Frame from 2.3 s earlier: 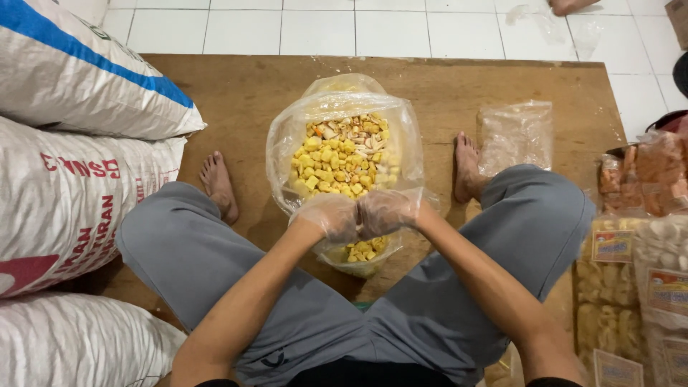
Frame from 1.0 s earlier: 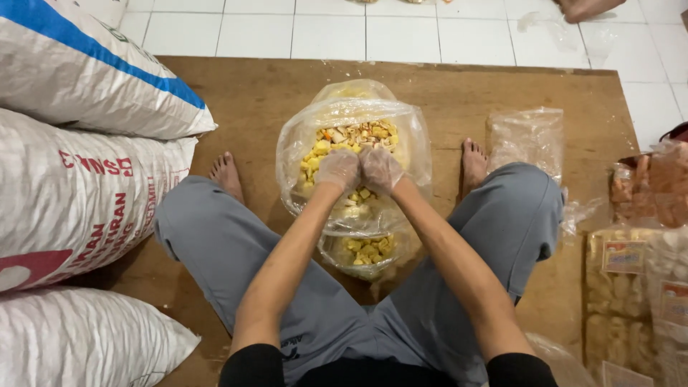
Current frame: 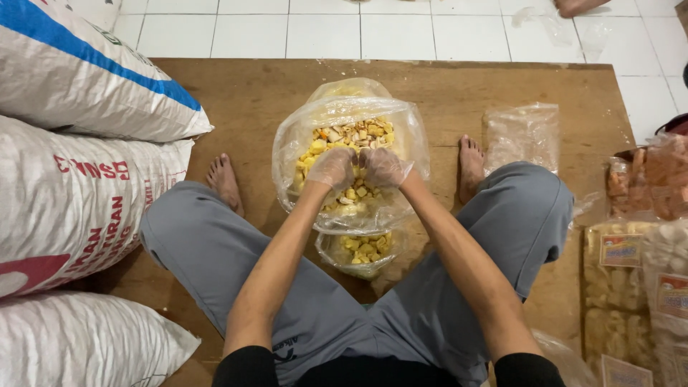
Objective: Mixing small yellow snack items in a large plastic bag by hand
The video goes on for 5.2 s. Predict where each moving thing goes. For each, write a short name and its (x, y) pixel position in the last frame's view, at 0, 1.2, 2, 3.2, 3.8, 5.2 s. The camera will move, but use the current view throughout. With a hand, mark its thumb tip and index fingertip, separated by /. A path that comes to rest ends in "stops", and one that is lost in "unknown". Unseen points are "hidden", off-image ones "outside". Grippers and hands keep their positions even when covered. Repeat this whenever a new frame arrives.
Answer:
handful of yellow snack pieces: (358, 167) (356, 216) (356, 176) (352, 192) (354, 162) (365, 229)
left hand: (347, 174)/(352, 168) (340, 223)/(341, 219) (344, 177)/(347, 180) (337, 192)/(333, 194) (341, 167)/(337, 161) (360, 247)/(347, 219)
right hand: (366, 179)/(364, 169) (365, 243)/(364, 236) (350, 192)/(358, 183) (378, 219)/(356, 202) (360, 170)/(354, 153) (381, 255)/(379, 235)

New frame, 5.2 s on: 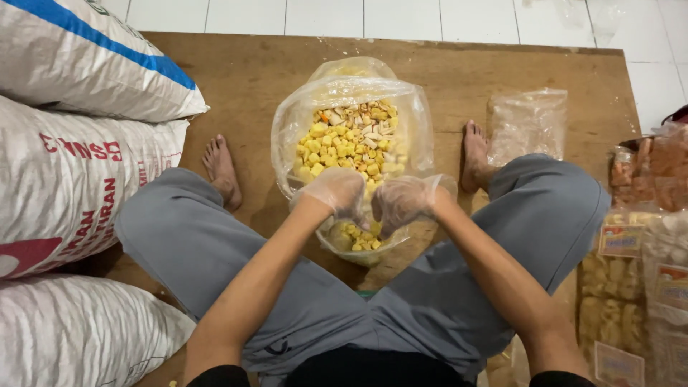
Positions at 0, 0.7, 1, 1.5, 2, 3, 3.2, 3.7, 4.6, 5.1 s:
handful of yellow snack pieces: (367, 215) (365, 163) (363, 161) (363, 149) (370, 207) (361, 160) (361, 149) (372, 181) (355, 156) (351, 151)
left hand: (361, 233)/(347, 205) (354, 178)/(352, 175) (355, 178)/(352, 176) (360, 161)/(352, 155) (370, 239)/(362, 216) (355, 167)/(351, 168) (356, 159)/(353, 160) (362, 193)/(356, 191) (346, 159)/(339, 158) (342, 156)/(342, 158)
right hand: (382, 241)/(381, 222) (370, 172)/(372, 169) (359, 173)/(363, 168) (352, 170)/(361, 154) (375, 224)/(379, 214) (362, 171)/(366, 175) (350, 166)/(361, 160) (372, 196)/(374, 199) (360, 168)/(364, 161) (344, 163)/(348, 153)

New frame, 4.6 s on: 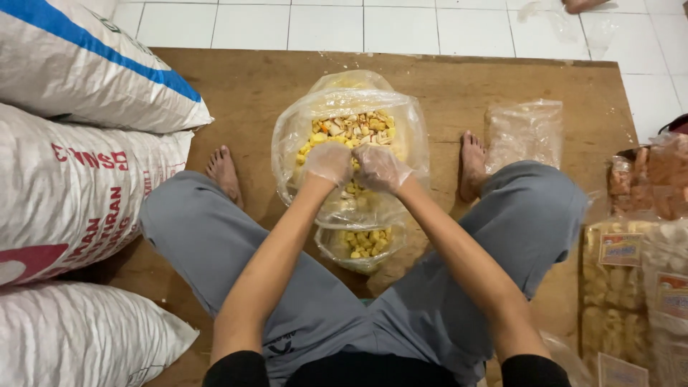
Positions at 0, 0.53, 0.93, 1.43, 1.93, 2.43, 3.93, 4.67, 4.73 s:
handful of yellow snack pieces: (355, 164) (351, 159) (357, 156) (367, 207) (368, 212) (349, 165) (363, 218) (361, 173) (360, 169)
left hand: (346, 168)/(339, 166) (342, 164)/(342, 166) (348, 160)/(341, 164) (366, 217)/(355, 220) (362, 229)/(353, 224) (334, 172)/(331, 170) (353, 220)/(347, 223) (342, 171)/(337, 176) (340, 166)/(335, 171)
right hand: (360, 176)/(363, 169) (344, 171)/(348, 162) (350, 160)/(357, 153) (378, 215)/(383, 211) (374, 224)/(369, 224) (363, 168)/(359, 164) (367, 225)/(364, 218) (380, 191)/(378, 187) (378, 183)/(376, 179)

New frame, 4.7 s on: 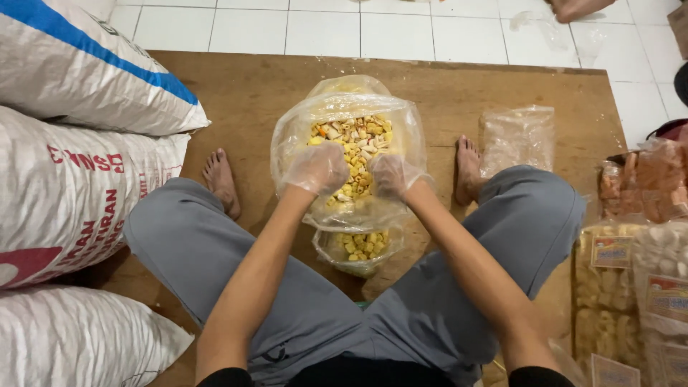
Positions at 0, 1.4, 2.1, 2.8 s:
handful of yellow snack pieces: (359, 173) (357, 175) (358, 182) (367, 213)
left hand: (339, 170)/(334, 175) (349, 194)/(343, 192) (350, 190)/(347, 195) (361, 212)/(355, 223)
right hand: (377, 187)/(374, 184) (359, 183)/(355, 172) (349, 195)/(353, 185) (375, 222)/(382, 222)

